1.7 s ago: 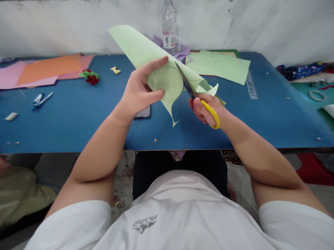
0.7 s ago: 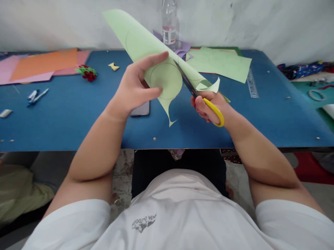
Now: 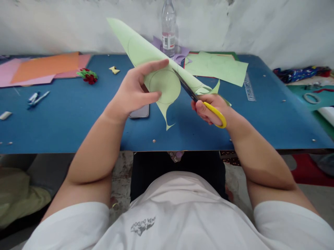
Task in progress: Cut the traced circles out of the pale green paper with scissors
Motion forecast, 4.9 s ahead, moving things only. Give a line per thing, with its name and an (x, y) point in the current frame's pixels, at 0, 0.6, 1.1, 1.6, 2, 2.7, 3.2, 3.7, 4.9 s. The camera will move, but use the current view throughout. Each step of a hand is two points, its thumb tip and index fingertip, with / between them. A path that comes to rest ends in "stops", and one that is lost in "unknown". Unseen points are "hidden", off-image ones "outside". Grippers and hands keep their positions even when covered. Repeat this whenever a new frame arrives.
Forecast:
pale green paper sheet with traced circles: (159, 60) (161, 66) (162, 69) (164, 73) (166, 75) (167, 76) (166, 75) hidden (168, 69)
left hand: (161, 98)/(170, 62) (164, 99)/(172, 64) (163, 99)/(172, 66) stops
right hand: (190, 102)/(202, 112) (193, 102)/(206, 113) (195, 103)/(208, 113) (195, 104)/(208, 113) (196, 104)/(206, 113) (195, 106)/(208, 112) (195, 103)/(204, 112) (201, 104)/(201, 114) (196, 104)/(187, 113)

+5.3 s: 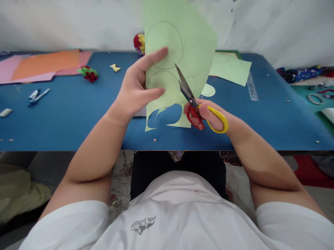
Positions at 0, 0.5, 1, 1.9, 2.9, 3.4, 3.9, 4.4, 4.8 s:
pale green paper sheet with traced circles: (178, 59) (183, 59) (185, 60) (185, 63) (186, 62) (186, 63) (185, 61) stops
left hand: (163, 94)/(166, 51) (164, 100)/(171, 52) (162, 98)/(173, 53) (161, 100)/(171, 56) (162, 99)/(171, 54) (163, 98)/(172, 54) stops
right hand: (199, 104)/(186, 115) (196, 107)/(185, 115) (195, 107)/(184, 115) (192, 107)/(186, 115) (192, 107)/(187, 116) (193, 108)/(188, 116) stops

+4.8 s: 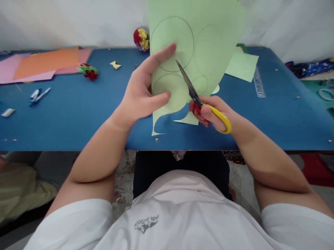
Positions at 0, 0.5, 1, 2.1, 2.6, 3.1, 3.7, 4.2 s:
pale green paper sheet with traced circles: (190, 54) (192, 56) (193, 58) (194, 66) (193, 67) (192, 69) (192, 72) (191, 72)
left hand: (164, 94)/(173, 46) (165, 96)/(173, 47) (163, 98)/(178, 48) (159, 100)/(178, 53) (162, 102)/(177, 54) (165, 101)/(175, 56) (162, 99)/(177, 59) (162, 104)/(175, 60)
right hand: (199, 108)/(192, 115) (198, 109)/(194, 117) (197, 108)/(197, 118) (197, 111)/(199, 119) (197, 112)/(200, 119) (197, 111)/(199, 119) (197, 112)/(201, 120) (196, 114)/(202, 121)

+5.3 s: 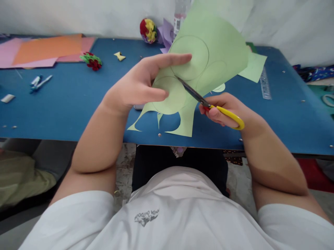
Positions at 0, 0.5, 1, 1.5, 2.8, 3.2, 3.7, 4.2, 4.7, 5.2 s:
yellow and red handled scissors: (209, 105) (209, 106) (211, 98) (215, 88) (209, 94) (210, 95) (210, 93) stops
pale green paper sheet with traced circles: (198, 68) (198, 70) (192, 67) (198, 49) (207, 66) (209, 66) (208, 68) (209, 67) stops
left hand: (167, 102)/(187, 58) (167, 102)/(189, 60) (189, 72)/(185, 39) (192, 82)/(176, 92) (186, 67)/(172, 84) (190, 70)/(173, 88) (191, 75)/(178, 86) (191, 75)/(176, 87) (195, 74)/(177, 87) (191, 71)/(176, 85)
right hand: (204, 113)/(207, 117) (204, 115)/(208, 117) (205, 104)/(210, 111) (209, 89)/(208, 101) (208, 96)/(199, 105) (209, 95)/(198, 103) (209, 94)/(198, 102) (209, 95)/(201, 105) (210, 94)/(201, 104) (210, 95)/(203, 106)

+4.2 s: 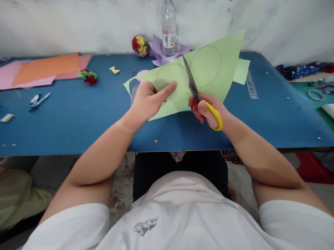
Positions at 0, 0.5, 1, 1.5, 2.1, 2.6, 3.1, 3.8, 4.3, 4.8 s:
pale green paper sheet with traced circles: (194, 77) (195, 77) (196, 78) (196, 79) (194, 81) (193, 81) (193, 82) (192, 83) (186, 87) (185, 93)
left hand: (180, 85)/(168, 96) (183, 84)/(168, 96) (179, 82)/(167, 95) (172, 82)/(170, 88) (174, 67)/(166, 90) (164, 66)/(164, 85) (166, 68)/(165, 85) (166, 66)/(162, 84) (167, 65)/(162, 89) (169, 69)/(162, 91)

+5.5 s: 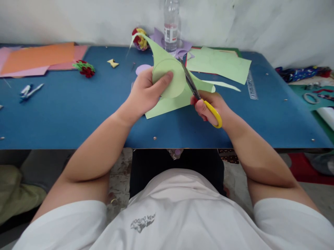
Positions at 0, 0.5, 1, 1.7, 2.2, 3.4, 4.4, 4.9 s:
pale green paper circle cutout: (170, 76) (170, 77) (170, 76) (168, 76) (167, 76) (166, 73) stops
left hand: (172, 73)/(172, 81) (179, 73)/(174, 83) (172, 71)/(169, 85) (173, 73)/(167, 86) (172, 74)/(166, 83) (175, 65)/(163, 84) (176, 70)/(160, 81) (175, 67)/(170, 84)

